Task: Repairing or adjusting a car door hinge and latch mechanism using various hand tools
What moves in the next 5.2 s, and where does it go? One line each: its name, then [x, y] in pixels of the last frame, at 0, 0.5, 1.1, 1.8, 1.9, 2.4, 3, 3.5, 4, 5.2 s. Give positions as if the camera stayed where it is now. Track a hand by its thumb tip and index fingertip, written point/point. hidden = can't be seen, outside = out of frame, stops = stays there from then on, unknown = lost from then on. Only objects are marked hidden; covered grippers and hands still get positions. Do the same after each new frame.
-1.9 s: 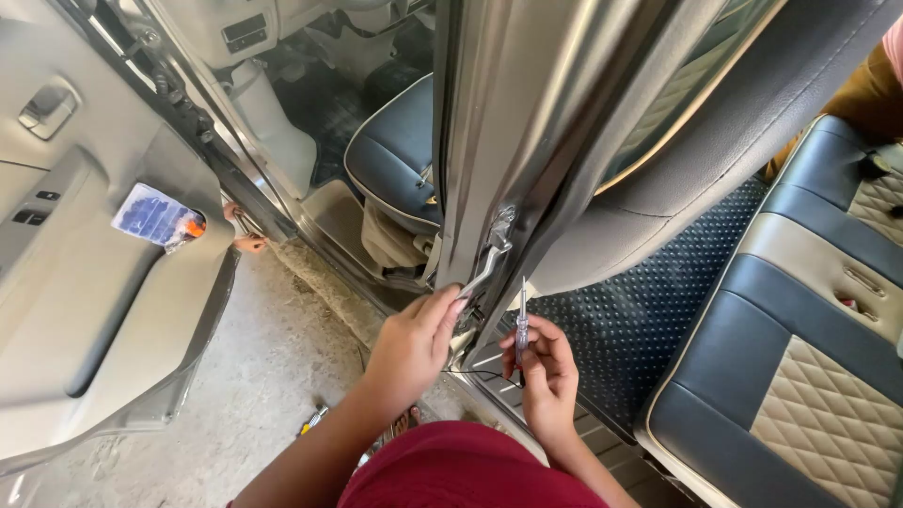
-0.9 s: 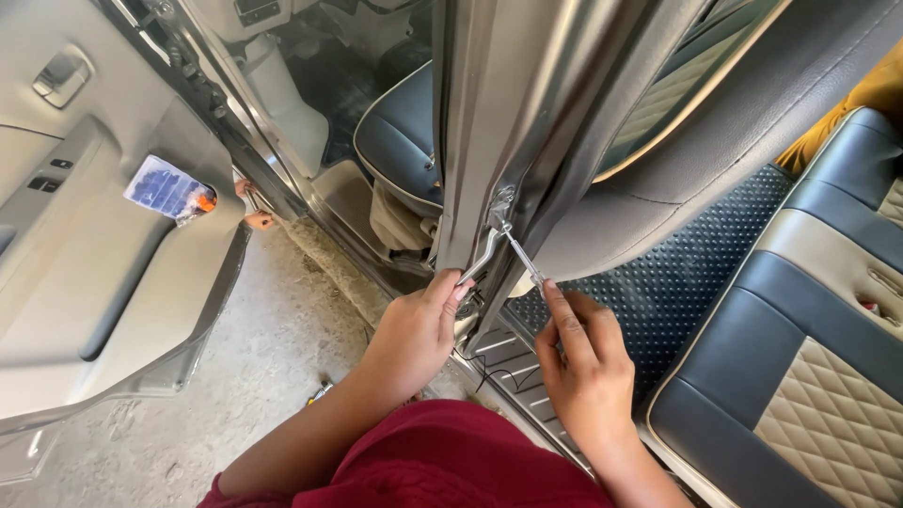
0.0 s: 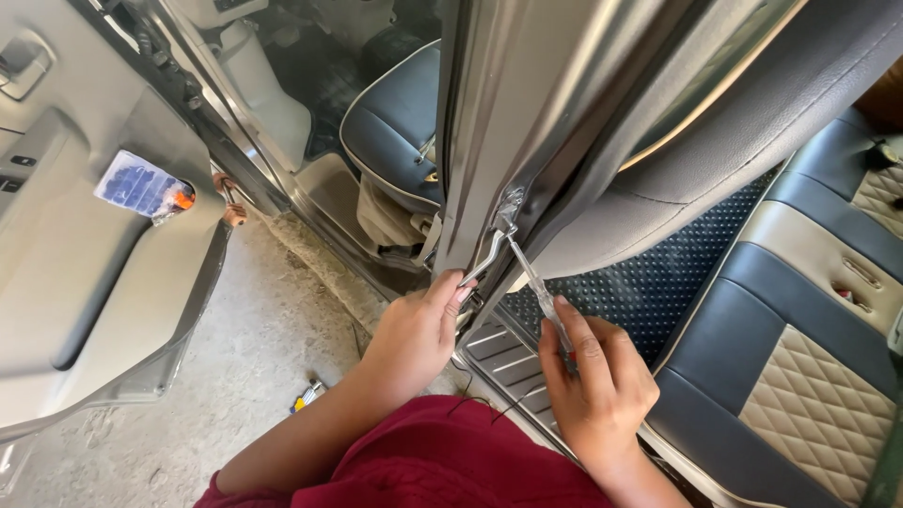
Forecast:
clear tester screwdriver with wire: [543, 296] [538, 288] [548, 292] [548, 291] [545, 291] [537, 295] [542, 287] [538, 309] [536, 314] [547, 306]
left hand: [458, 297]/[469, 288] [458, 297]/[471, 290] [457, 297]/[467, 291] [455, 297]/[464, 291] [447, 302]/[456, 289] [415, 312]/[443, 283] [470, 301]/[460, 289] [421, 287]/[436, 278] [464, 299]/[461, 288] [473, 290]/[463, 292]
right hand: [548, 318]/[564, 303] [541, 330]/[550, 308] [560, 335]/[571, 323] [565, 327]/[581, 309] [561, 328]/[574, 308] [538, 330]/[556, 304] [561, 314]/[562, 311] [547, 340]/[557, 327] [544, 342]/[556, 330] [555, 333]/[568, 323]

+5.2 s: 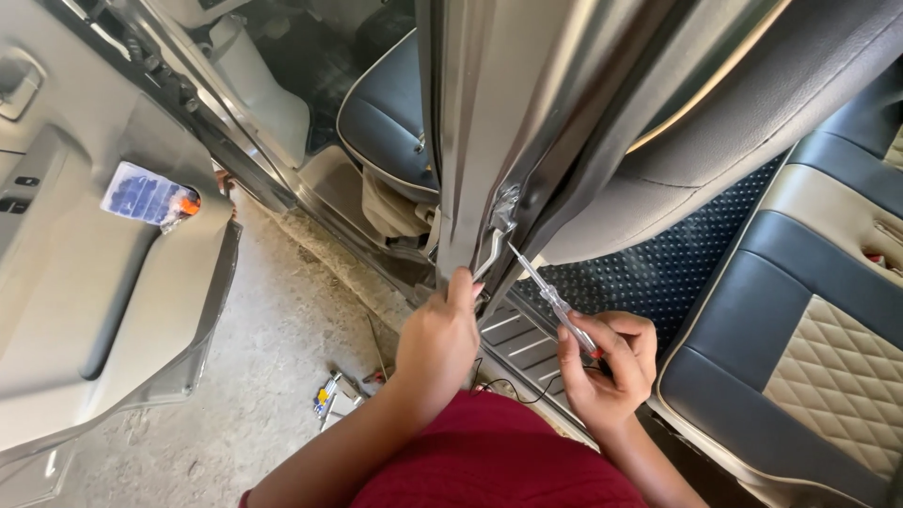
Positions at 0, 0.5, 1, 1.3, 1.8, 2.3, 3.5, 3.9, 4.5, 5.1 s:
silver offset ring wrench: [480, 272] [470, 265] [477, 268] [474, 272] [466, 263] [495, 291] [474, 271] [473, 270] [472, 274] [461, 277]
clear tester screwdriver with wire: [555, 301] [545, 302] [554, 308] [554, 303] [556, 324] [458, 312] [439, 282] [432, 282] [433, 282] [422, 287]
left hand: [478, 286]/[468, 289] [416, 297]/[440, 288] [475, 283]/[464, 282] [465, 304]/[457, 292] [451, 286]/[441, 316] [505, 331]/[503, 322] [469, 290]/[451, 283] [462, 290]/[449, 286] [460, 290]/[445, 285] [449, 296]/[433, 285]
right hand: [564, 328]/[577, 317] [556, 331]/[568, 321] [565, 336]/[579, 328] [565, 333]/[577, 320] [566, 348]/[580, 326] [480, 345]/[495, 333] unknown

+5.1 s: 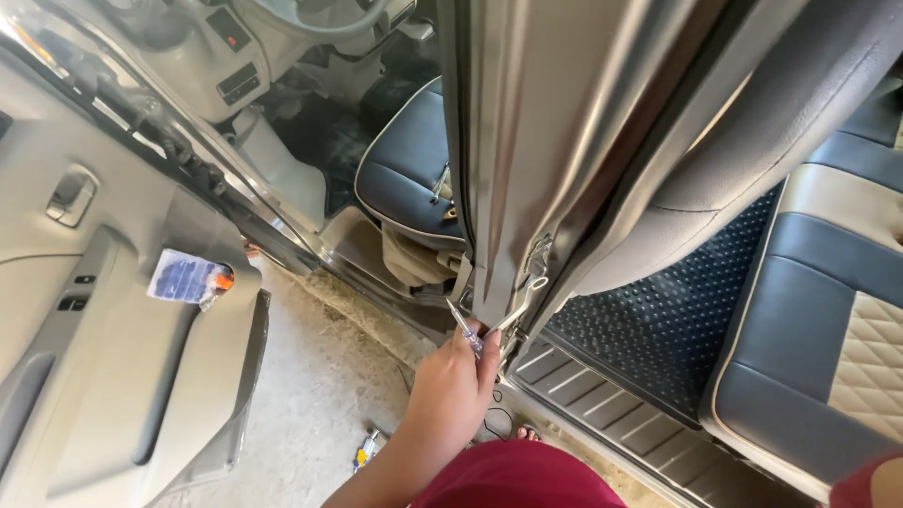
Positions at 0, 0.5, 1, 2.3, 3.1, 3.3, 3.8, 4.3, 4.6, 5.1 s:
silver offset ring wrench: [506, 320] [525, 339] [534, 340] [510, 312] [516, 319] [504, 308] [535, 314] [521, 312] [509, 317] [525, 319]
clear tester screwdriver with wire: [470, 334] [487, 354] [532, 371] [596, 331] [592, 319] [577, 335] [585, 326] stops
left hand: [500, 340]/[479, 331] [522, 359]/[521, 374] [554, 389]/[530, 370] [482, 346]/[490, 319] [505, 347]/[501, 333] [483, 326]/[483, 317] [538, 342]/[530, 335] [512, 337]/[504, 332] [496, 335]/[475, 330] [525, 341]/[509, 337]
right hand: [743, 445]/[740, 437] [561, 412]/[559, 391] [567, 399]/[562, 380] [610, 374]/[589, 373] [608, 352]/[616, 322] [602, 371]/[575, 340] [595, 364]/[600, 332] [600, 361]/[605, 333] stops

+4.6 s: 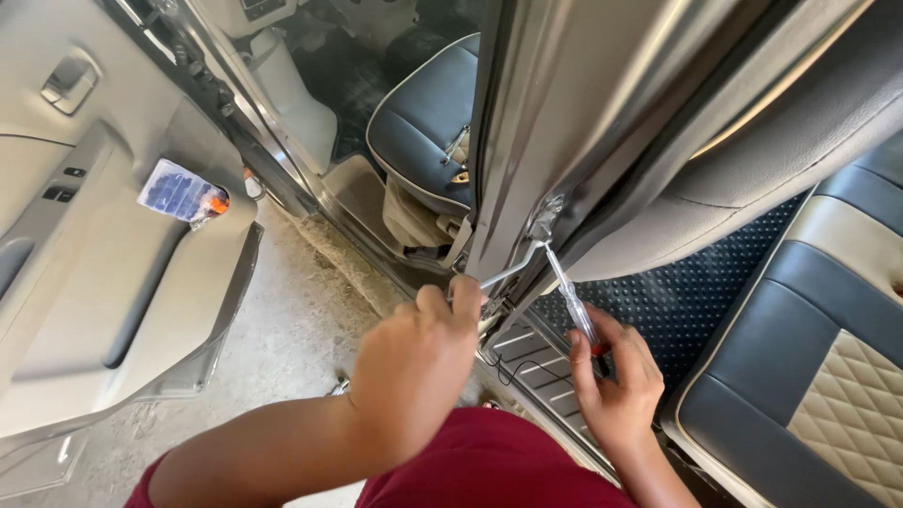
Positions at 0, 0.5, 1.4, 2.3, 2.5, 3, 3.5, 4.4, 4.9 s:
silver offset ring wrench: [492, 279] [508, 287] [508, 290] [502, 291] [518, 287] [508, 291] [530, 288] [502, 317] [479, 285]
clear tester screwdriver with wire: [570, 295] [573, 300] [572, 297] [575, 305] [573, 303] [573, 302] [566, 305] [554, 315] [575, 351]
left hand: [476, 294]/[455, 287] [503, 309]/[489, 302] [504, 314]/[496, 312] [498, 307]/[482, 308] [515, 304]/[508, 302] [508, 308]/[481, 312] [530, 312]/[527, 302] [481, 336]/[479, 322] [452, 309]/[451, 293]
right hand: [576, 334]/[586, 311] [575, 339]/[583, 315] [586, 337]/[590, 311] [580, 338]/[592, 317] [576, 339]/[589, 316] [575, 333]/[587, 310] [566, 338]/[577, 311] [550, 357]/[564, 328] [575, 384]/[586, 363]

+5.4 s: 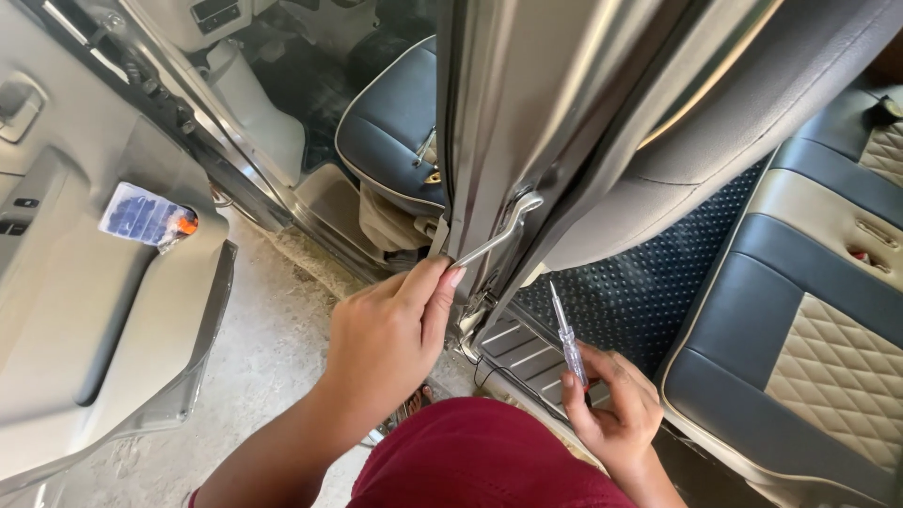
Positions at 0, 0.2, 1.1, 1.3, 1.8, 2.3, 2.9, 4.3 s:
silver offset ring wrench: [477, 253] [477, 257] [479, 255] [502, 243] [500, 258] [496, 262] stops
clear tester screwdriver with wire: [567, 339] [566, 337] [575, 260] [576, 260] [563, 270] [578, 268] [574, 263] [571, 270]
left hand: [453, 278]/[449, 277] [459, 287]/[450, 284] [469, 282]/[449, 275] [460, 268]/[452, 296] [491, 284]/[491, 291] [482, 289]/[477, 301] [472, 302]/[465, 309] [482, 293]/[472, 307]
right hand: [566, 372]/[576, 350] [567, 370]/[576, 350] [590, 288]/[602, 269] [592, 291]/[603, 273] [565, 304]/[585, 279] [585, 298]/[601, 276] [585, 297]/[600, 273] [577, 304]/[589, 279]

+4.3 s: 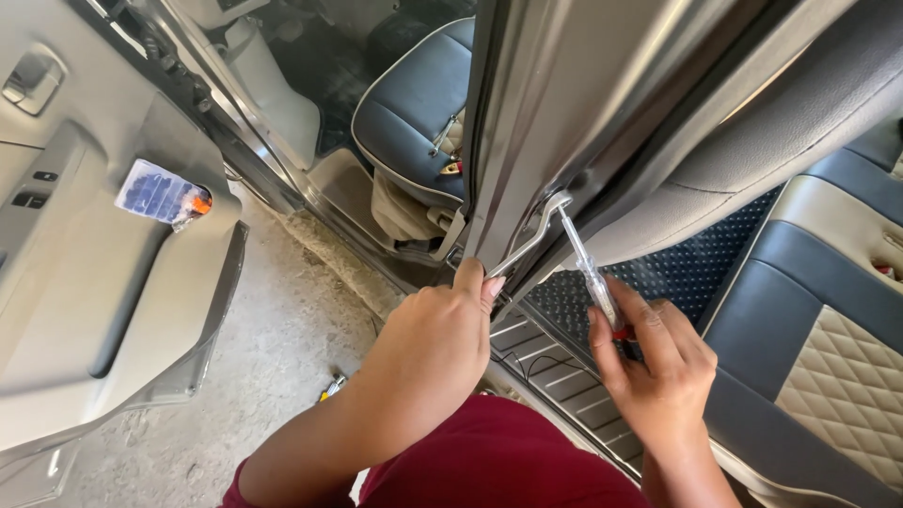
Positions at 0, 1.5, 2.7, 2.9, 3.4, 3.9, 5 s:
silver offset ring wrench: [508, 260] [514, 262] [500, 343] [476, 353] [492, 364] [477, 379] [537, 344]
clear tester screwdriver with wire: [591, 274] [594, 271] [540, 344] [532, 369] [467, 393] [443, 401] [451, 401]
left hand: [498, 292]/[486, 305] [508, 295]/[493, 319] [504, 360]/[517, 369] [481, 371]/[498, 377] [486, 382]/[505, 382] [465, 390]/[489, 385] [467, 386]/[488, 368]
right hand: [595, 309]/[610, 284] [601, 311]/[619, 283] [556, 380]/[559, 360] [547, 393]/[547, 376] [490, 430]/[486, 405] [478, 399]/[470, 397] [524, 367]/[512, 362]

